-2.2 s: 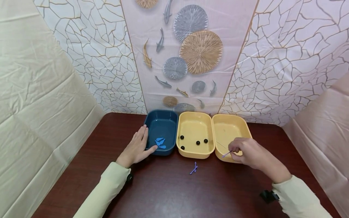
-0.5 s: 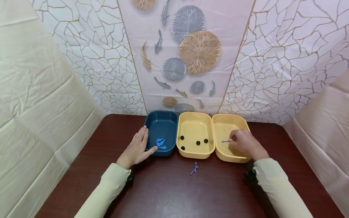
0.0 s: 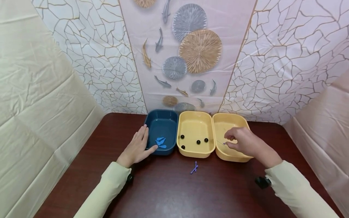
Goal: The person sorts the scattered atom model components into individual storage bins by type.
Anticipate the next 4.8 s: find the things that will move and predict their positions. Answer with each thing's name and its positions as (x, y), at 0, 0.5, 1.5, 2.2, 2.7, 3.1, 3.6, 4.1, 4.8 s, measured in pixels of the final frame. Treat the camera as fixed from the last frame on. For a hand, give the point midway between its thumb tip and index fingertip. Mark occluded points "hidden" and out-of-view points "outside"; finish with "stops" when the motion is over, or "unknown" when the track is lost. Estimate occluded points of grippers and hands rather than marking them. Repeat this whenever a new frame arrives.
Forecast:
purple bond stick: (194, 170) (194, 170) (194, 170) (193, 169) (196, 169) (207, 165) (222, 154) (231, 146) (231, 140)
right hand: (229, 142) (217, 152) (201, 169) (202, 169) (205, 170) (215, 166) (229, 157) (237, 148) (238, 142)

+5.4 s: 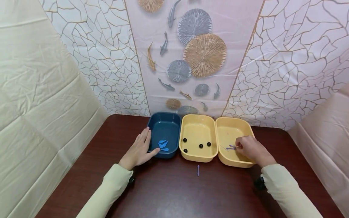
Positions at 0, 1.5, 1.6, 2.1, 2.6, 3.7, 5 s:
purple bond stick: (198, 170) (198, 170) (198, 170) (198, 170) (198, 170) (204, 170) (237, 146)
right hand: (240, 148) (221, 167) (218, 168) (207, 172) (202, 174) (211, 173) (244, 148)

